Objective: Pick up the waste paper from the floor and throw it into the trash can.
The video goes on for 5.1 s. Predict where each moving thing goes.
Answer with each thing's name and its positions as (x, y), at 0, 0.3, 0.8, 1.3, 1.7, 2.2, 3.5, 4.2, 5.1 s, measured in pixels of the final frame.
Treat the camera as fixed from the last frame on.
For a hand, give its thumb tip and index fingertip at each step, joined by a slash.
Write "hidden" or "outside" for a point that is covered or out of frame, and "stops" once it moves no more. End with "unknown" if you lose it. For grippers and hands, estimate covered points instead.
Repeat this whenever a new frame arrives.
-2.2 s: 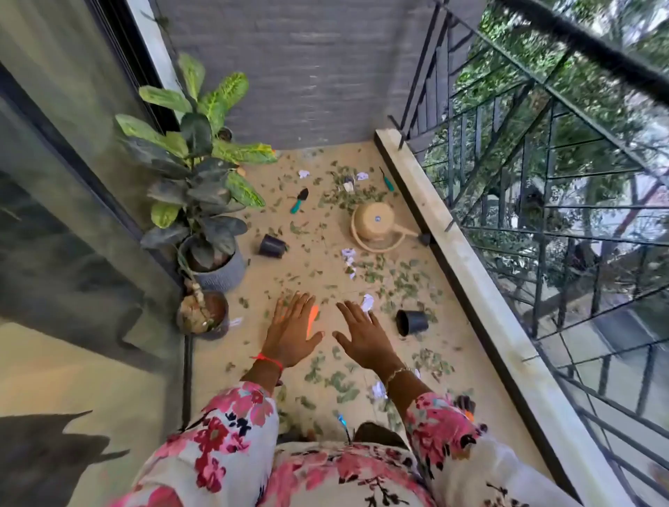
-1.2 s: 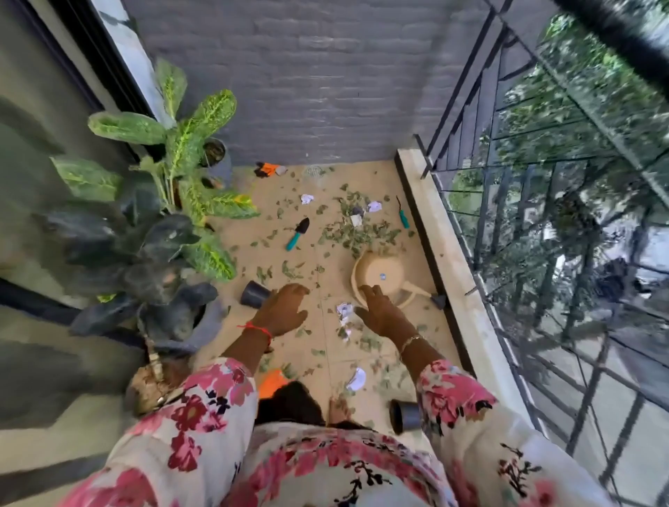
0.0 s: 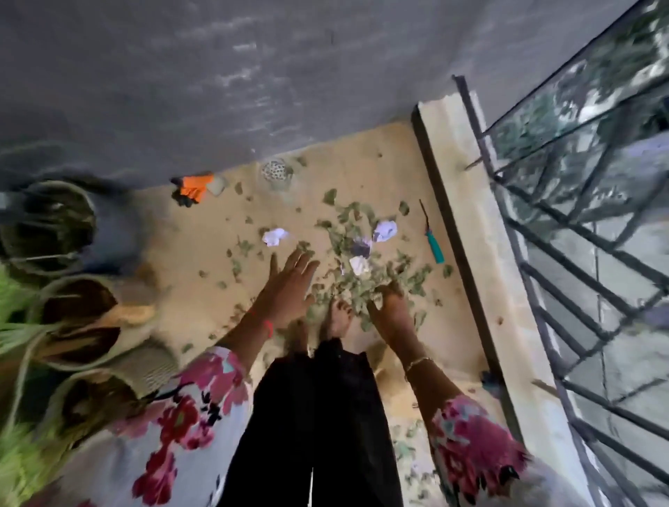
crumpled white paper: (274, 237) (274, 237) (274, 237) (274, 237) (274, 237) (274, 237) (285, 227) (313, 160) outside
crumpled lavender printed paper: (385, 230) (385, 230) (385, 230) (385, 230) (385, 230) (383, 226) (334, 268) (402, 274) hidden
white tissue scrap: (360, 266) (360, 266) (362, 259) (383, 259) (391, 251) (391, 231) (332, 240) hidden outside
crumpled grey paper: (360, 250) (360, 250) (360, 250) (387, 247) (392, 234) (394, 226) hidden hidden hidden
left hand: (306, 304)/(309, 267) (334, 270)/(338, 251) (336, 272)/(344, 260) (346, 271)/(341, 268) (349, 241)/(362, 233) (369, 239)/(368, 231) (283, 227)/(278, 226) (327, 151)/(288, 149) outside
right hand: (370, 304)/(374, 289) (362, 276)/(369, 267) (361, 263)/(364, 263) (377, 250)/(375, 253) (386, 246)/(392, 244) (381, 230)/(390, 230) (324, 235)/(328, 237) (358, 170)/(382, 204) outside

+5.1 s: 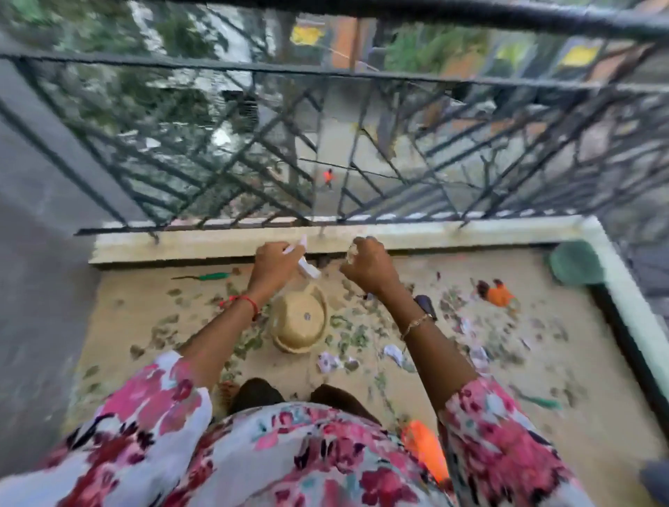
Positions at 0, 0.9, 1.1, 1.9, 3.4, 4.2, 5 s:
crumpled white paper: (305, 261) (513, 296) (558, 316) outside outside hidden hidden
white tissue scrap: (351, 252) (567, 350) (603, 375) outside outside hidden hidden
crumpled grey paper: hidden (542, 377) (570, 394) outside hidden hidden hidden
left hand: (306, 241)/(296, 269) (514, 289)/(518, 292) (558, 311)/(569, 313) outside outside outside (576, 402)/(575, 400)
right hand: (341, 266)/(352, 258) (560, 343)/(575, 343) (595, 373)/(599, 373) outside outside outside (603, 400)/(600, 388)

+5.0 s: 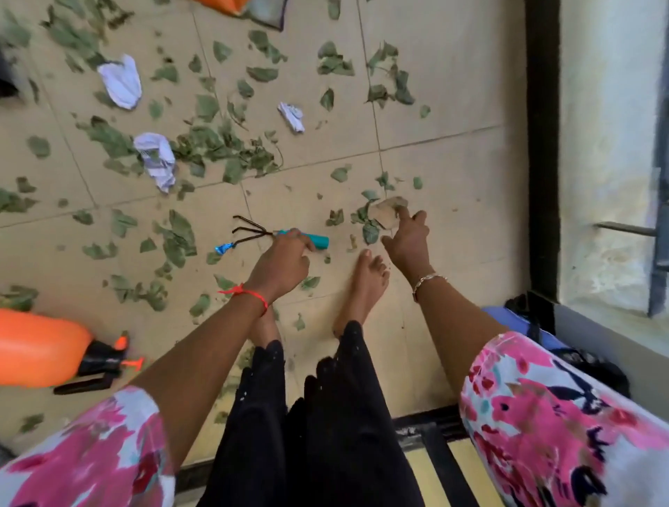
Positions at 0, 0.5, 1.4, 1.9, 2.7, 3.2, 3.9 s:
brown cardboard scrap: (387, 212) (380, 213) (308, 165) (258, 132) (390, 211) hidden hidden
small folded white paper: (292, 116) (292, 116) (283, 107) (253, 136) (377, 207) (641, 436) hidden
crumpled white printed paper: (157, 159) (157, 159) (157, 159) (153, 150) (339, 208) (610, 410) (615, 440)
left hand: (299, 254)/(310, 245) (268, 248)/(277, 238) (212, 237)/(217, 237) (178, 169)/(176, 165) (322, 195)/(319, 179) (587, 394)/(580, 376) (542, 370)/(548, 368)
right hand: (387, 236)/(398, 210) (393, 212)/(397, 201) (279, 118)/(286, 118) (244, 139)/(247, 125) (380, 214)/(368, 205) (632, 404)/(628, 416) (563, 389)/(551, 386)

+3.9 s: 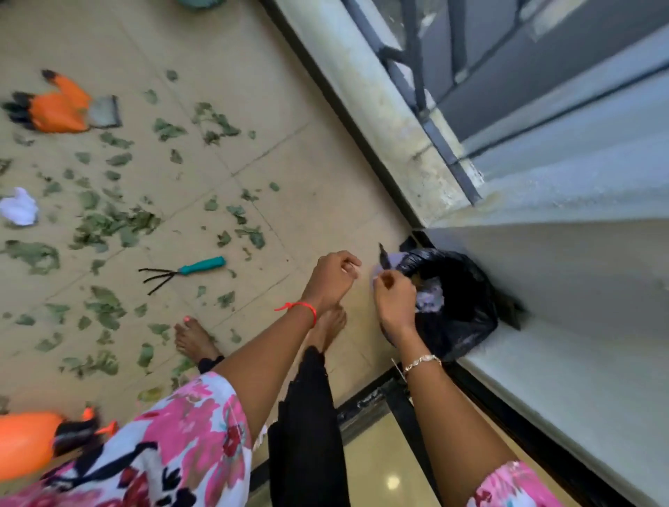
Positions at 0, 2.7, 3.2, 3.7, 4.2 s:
left hand: (349, 270)/(359, 268) outside outside outside outside

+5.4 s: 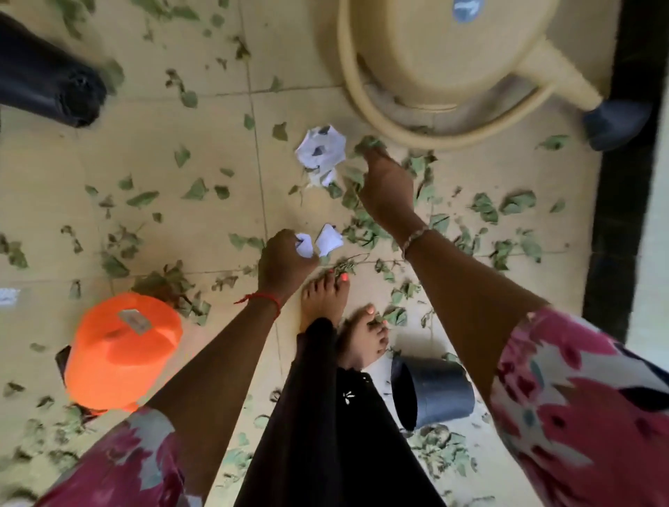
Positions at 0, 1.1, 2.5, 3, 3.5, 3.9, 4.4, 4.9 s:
curved white paper piece: (303, 245) (277, 239) (32, 308) outside outside outside outside outside
crumpled white paper with grey print: (320, 148) (357, 196) (199, 267) outside outside outside outside outside
small flat white paper scrap: (328, 239) (283, 246) hidden hidden hidden hidden hidden hidden
torn white paper scrap: (322, 178) (322, 178) (196, 250) outside outside outside outside outside
left hand: (316, 257)/(308, 258) (285, 256)/(276, 251) (92, 317)/(13, 354) outside outside outside outside outside
right hand: (374, 177)/(359, 143) (357, 172)/(347, 186) (140, 226)/(179, 247) outside outside outside outside outside

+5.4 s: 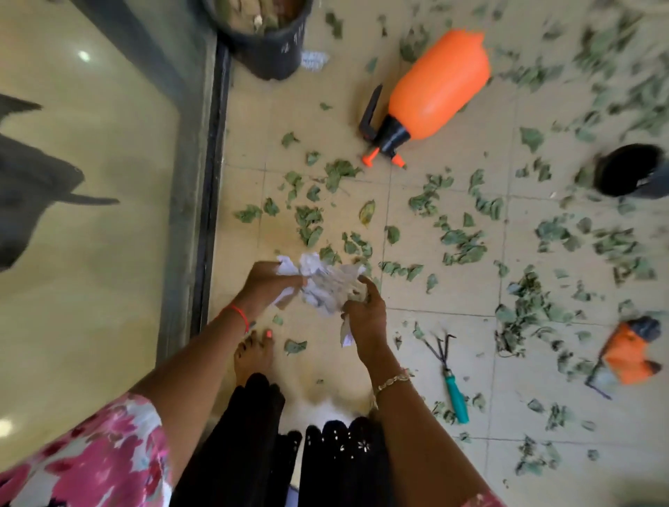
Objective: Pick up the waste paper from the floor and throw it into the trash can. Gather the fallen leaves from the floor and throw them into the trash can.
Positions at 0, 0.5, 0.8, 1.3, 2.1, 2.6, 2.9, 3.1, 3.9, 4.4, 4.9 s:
curved white paper piece: (285, 274) hidden hidden hidden hidden outside outside outside outside hidden hidden
crumpled white paper with grey print: (340, 290) hidden hidden hidden hidden outside outside outside outside hidden hidden
crumpled white paper ball: (314, 280) hidden hidden hidden hidden outside outside outside outside hidden hidden

